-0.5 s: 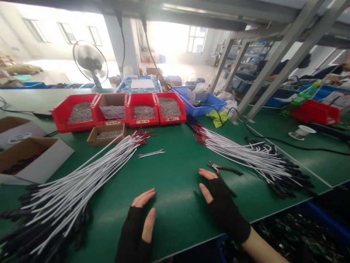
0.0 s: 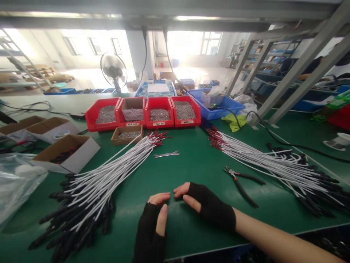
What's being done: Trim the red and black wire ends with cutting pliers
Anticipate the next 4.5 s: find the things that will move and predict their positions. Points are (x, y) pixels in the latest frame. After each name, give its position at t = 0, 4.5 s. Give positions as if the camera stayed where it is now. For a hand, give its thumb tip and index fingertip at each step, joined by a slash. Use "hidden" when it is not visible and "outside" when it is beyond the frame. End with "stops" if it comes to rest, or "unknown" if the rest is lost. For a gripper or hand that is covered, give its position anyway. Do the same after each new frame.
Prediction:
right hand: (184, 196)/(175, 199) (250, 145)/(254, 143)

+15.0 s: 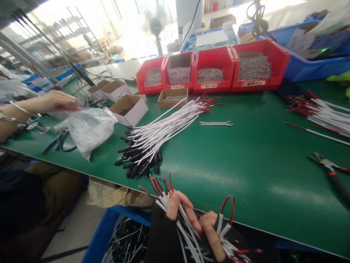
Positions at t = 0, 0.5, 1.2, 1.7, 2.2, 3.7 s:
bunch of white cables with red and black wire ends: (189, 226) (196, 222) (192, 223) (192, 223) (189, 223) (186, 221)
left hand: (176, 191)/(191, 211) (196, 204)/(206, 207) (187, 195)/(198, 199) (193, 197)/(201, 217) (193, 201)/(207, 204) (190, 194)/(190, 208)
right hand: (200, 213)/(195, 234) (200, 224)/(185, 200) (194, 220)/(188, 240) (195, 223)/(182, 211) unknown

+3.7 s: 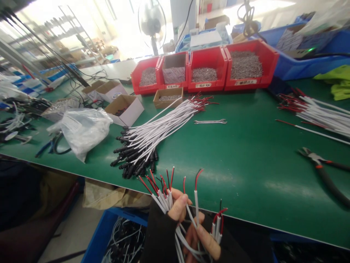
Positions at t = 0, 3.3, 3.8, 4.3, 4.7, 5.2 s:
left hand: (185, 191)/(186, 205) (186, 193)/(200, 194) (190, 196)/(199, 210) (198, 201)/(210, 210) (206, 211)/(216, 216) (199, 198)/(202, 231)

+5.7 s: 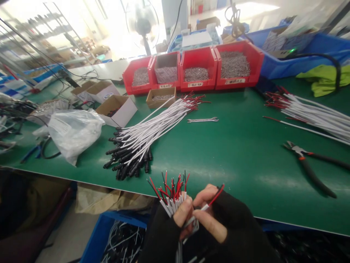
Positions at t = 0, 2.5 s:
cutting pliers with black and orange handles: (307, 160) (287, 204)
bunch of white cables with red and black wire ends: (178, 212) (181, 202)
left hand: (191, 194)/(191, 224) (198, 188)/(204, 201)
right hand: (193, 207)/(196, 208) (264, 200)/(259, 208)

